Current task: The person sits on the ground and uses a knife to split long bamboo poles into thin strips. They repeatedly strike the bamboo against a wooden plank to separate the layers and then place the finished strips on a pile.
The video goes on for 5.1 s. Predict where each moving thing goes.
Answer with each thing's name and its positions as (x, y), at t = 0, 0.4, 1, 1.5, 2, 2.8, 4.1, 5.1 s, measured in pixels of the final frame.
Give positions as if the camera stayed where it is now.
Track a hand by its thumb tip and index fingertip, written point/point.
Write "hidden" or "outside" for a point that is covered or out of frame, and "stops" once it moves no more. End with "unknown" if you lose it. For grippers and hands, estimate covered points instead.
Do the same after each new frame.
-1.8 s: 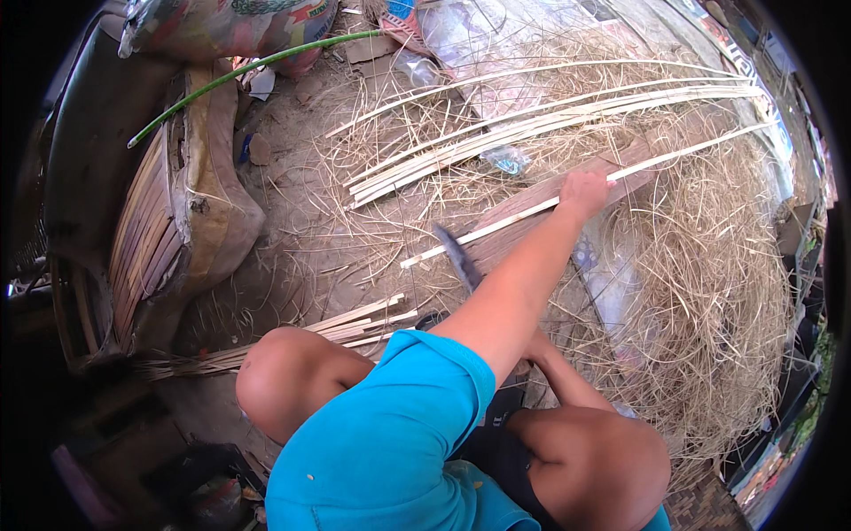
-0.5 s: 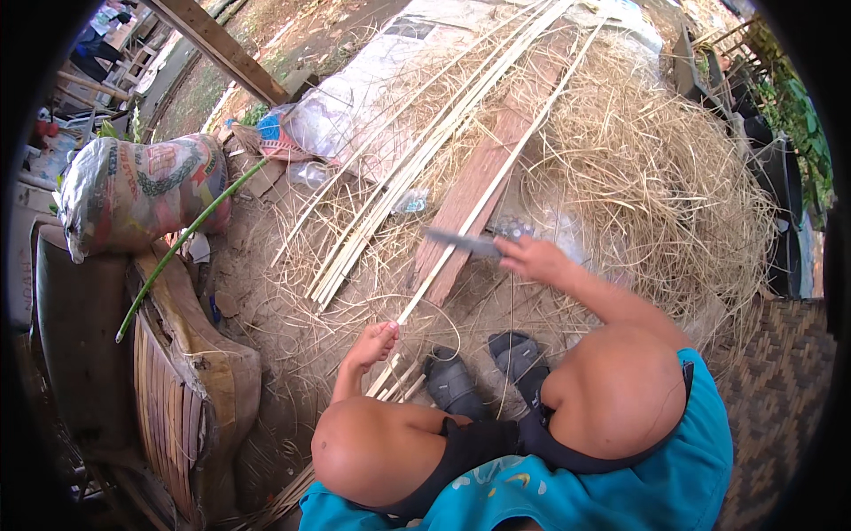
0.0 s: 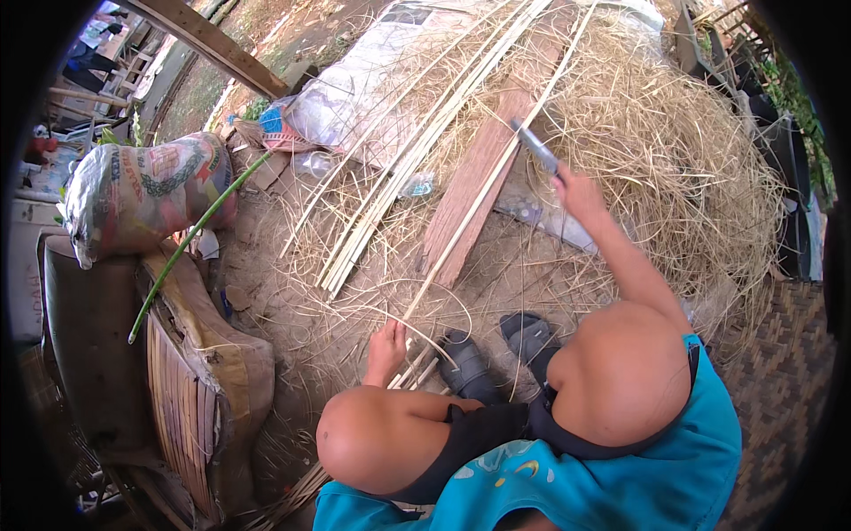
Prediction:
knife with dark handle: (539, 150) (578, 122) (526, 170) (484, 210) (515, 178) (506, 192) (593, 134) (527, 156)
long thin bamboo strip: (497, 170) (503, 169) (504, 172) (502, 167) (486, 186) (481, 205) (487, 200) (475, 200)
left hand: (407, 318)/(405, 324) (390, 345)/(385, 354) (413, 305)/(409, 317) (394, 322)/(403, 343) (363, 364)/(364, 374) (399, 326)/(389, 333) (400, 335)/(393, 340) (405, 320)/(407, 340)
right hand: (537, 198)/(540, 183) (581, 142)/(589, 140) (543, 204)/(548, 190) (509, 237)/(507, 218) (540, 203)/(542, 186) (530, 235)/(528, 218) (520, 222)/(522, 206) (542, 195)/(546, 182)

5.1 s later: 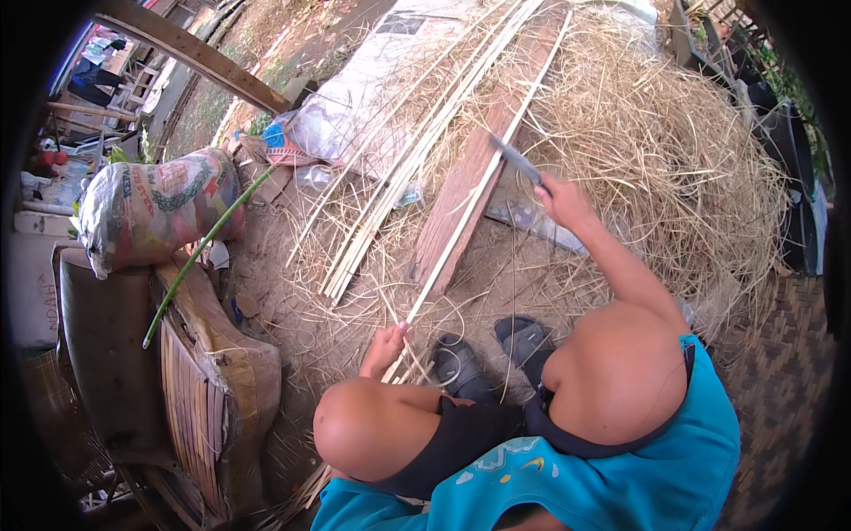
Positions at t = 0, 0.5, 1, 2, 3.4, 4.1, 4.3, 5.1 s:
knife with dark handle: (519, 162) (564, 129) (586, 121) (444, 266) (498, 188) (493, 185) (529, 147) (524, 141)
long thin bamboo strip: (471, 207) (463, 238) (466, 233) (440, 255) (446, 252) (440, 267) (428, 274) (419, 309)
left hand: (404, 324)/(407, 344) (391, 342)/(387, 355) (396, 340)/(393, 346) (413, 328)/(404, 336) (406, 317)/(409, 334) (412, 320)/(406, 329) (405, 319)/(404, 334) (391, 363)/(392, 379)
right hand: (534, 200)/(539, 187) (571, 156)/(578, 154) (590, 146)/(595, 146) (484, 283)/(480, 262) (521, 215)/(523, 196) (520, 212)/(522, 199) (544, 174)/(549, 172) (542, 168)/(547, 165)

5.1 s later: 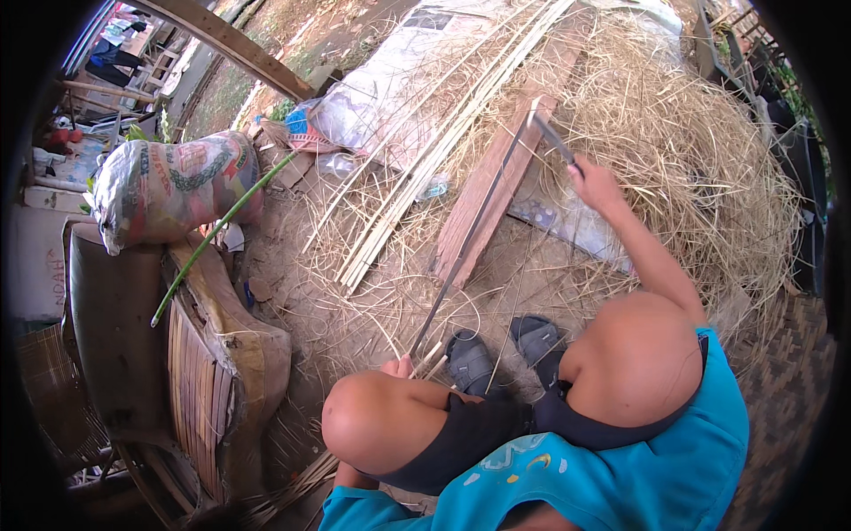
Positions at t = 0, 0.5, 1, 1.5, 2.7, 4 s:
knife with dark handle: (555, 141) (470, 270) (489, 223) (470, 277) (548, 182) (530, 211)
long thin bamboo strip: (439, 300) (446, 283) (431, 311) (446, 291) hidden (438, 61)
left hand: (406, 352)/(405, 368) (439, 308)/(428, 315) (416, 339)/(409, 355) (438, 292)/(441, 310) (362, 366)/(354, 364) (373, 135)/(369, 145)
right hand: (570, 169)/(575, 167) (516, 269)/(513, 248) (536, 223)/(539, 206) (514, 274)/(512, 253) (565, 210)/(569, 195) (542, 247)/(546, 230)

